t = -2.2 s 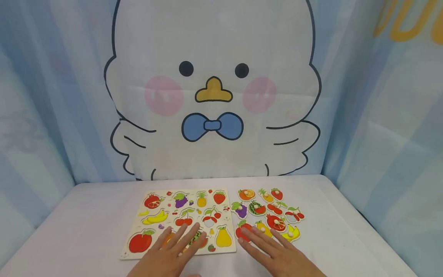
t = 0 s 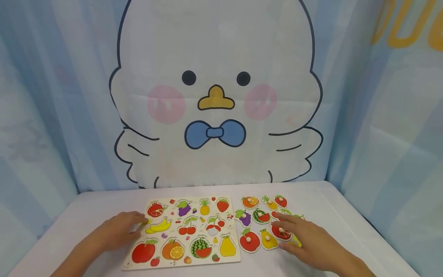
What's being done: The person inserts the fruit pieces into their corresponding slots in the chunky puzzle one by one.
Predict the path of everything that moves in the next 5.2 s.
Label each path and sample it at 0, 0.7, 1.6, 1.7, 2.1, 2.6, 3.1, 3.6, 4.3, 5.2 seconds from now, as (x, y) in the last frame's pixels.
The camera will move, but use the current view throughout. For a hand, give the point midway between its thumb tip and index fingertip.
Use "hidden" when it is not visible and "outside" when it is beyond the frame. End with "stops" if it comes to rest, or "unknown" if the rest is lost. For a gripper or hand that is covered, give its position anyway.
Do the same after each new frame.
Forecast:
red pomegranate puzzle piece: (281, 231) (281, 231) (281, 231) (281, 231) (280, 231) (281, 230) (282, 228) (271, 223) (239, 220) (201, 216)
right hand: (276, 233) (280, 230) (279, 229) (279, 229) (282, 228) (281, 229) (283, 226) (272, 222) (240, 217) (203, 214)

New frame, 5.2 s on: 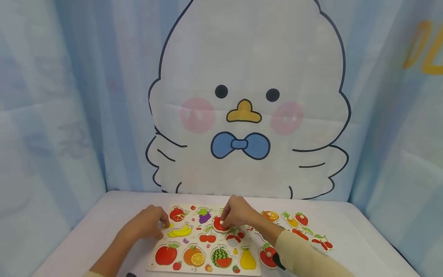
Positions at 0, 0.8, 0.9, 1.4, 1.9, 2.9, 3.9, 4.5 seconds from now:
red pomegranate puzzle piece: (221, 224) (198, 220) (195, 220) (187, 219) (180, 218) (177, 214) stops
right hand: (223, 223) (200, 218) (197, 218) (188, 216) (181, 214) stops

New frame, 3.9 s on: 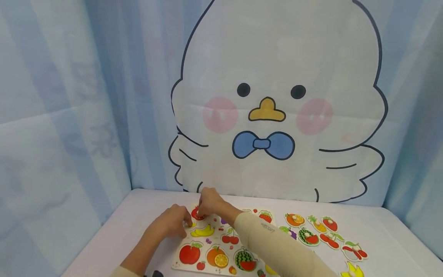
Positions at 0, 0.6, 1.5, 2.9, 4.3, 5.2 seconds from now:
right hand: (199, 210) (201, 212) (206, 213) (255, 221) (288, 234) (289, 232)

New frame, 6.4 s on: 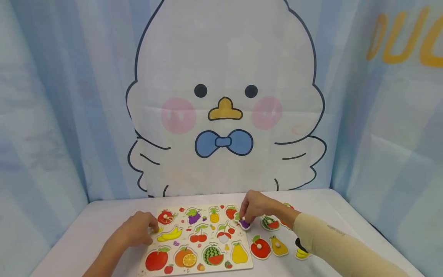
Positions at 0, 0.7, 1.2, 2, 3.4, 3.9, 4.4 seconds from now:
purple grape puzzle piece: (244, 222) (225, 220) (213, 219) (197, 218) (192, 217) stops
right hand: (243, 218) (226, 217) (214, 215) (199, 213) (192, 215) stops

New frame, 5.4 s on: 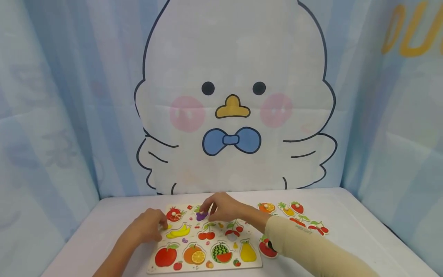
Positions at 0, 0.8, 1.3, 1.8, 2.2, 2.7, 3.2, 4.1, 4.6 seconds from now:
right hand: (206, 215) (226, 213) (238, 211) (252, 209) (265, 206) (278, 206) (285, 209) stops

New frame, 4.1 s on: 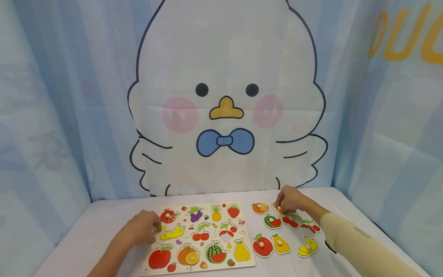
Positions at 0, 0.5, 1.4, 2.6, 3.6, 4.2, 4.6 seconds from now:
yellow pineapple puzzle piece: (280, 209) (280, 208) (277, 207) (255, 209) (234, 213) (227, 214) (224, 213)
right hand: (279, 207) (278, 207) (275, 205) (253, 207) (235, 210) (227, 212) (221, 211)

